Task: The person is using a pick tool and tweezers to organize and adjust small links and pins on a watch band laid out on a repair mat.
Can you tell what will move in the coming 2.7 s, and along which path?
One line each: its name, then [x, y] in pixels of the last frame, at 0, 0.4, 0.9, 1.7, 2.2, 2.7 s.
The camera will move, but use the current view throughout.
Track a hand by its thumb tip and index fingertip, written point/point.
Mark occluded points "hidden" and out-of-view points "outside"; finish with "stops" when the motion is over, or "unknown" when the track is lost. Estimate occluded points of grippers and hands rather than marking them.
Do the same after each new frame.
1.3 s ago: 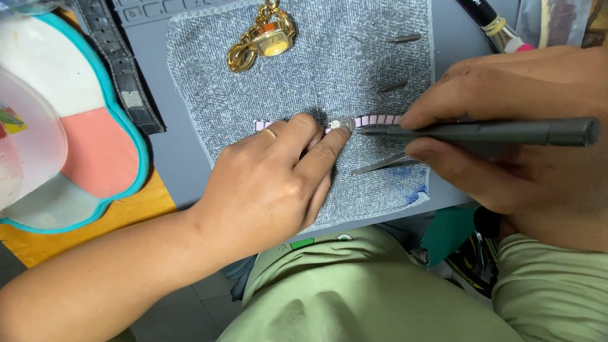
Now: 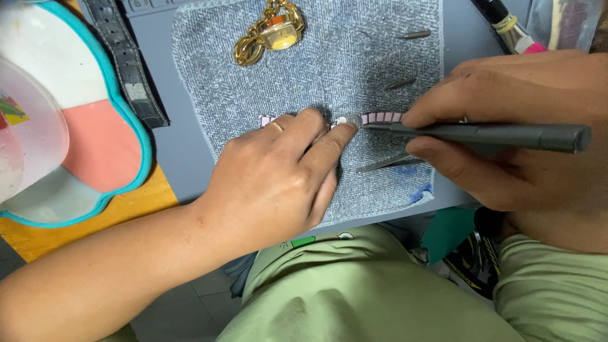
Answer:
dark gray pen-shaped pick tool: [473, 134] [455, 162] [423, 197] [440, 173] [431, 183] [380, 189]
left hand: [333, 159]/[350, 123] [332, 157]/[347, 120] [323, 171]/[333, 134] [310, 190]/[328, 144] stops
right hand: [404, 147]/[407, 121] [397, 176]/[396, 141] [370, 198]/[374, 168] [428, 177]/[495, 174] [414, 192]/[490, 205] [427, 236]/[411, 234]

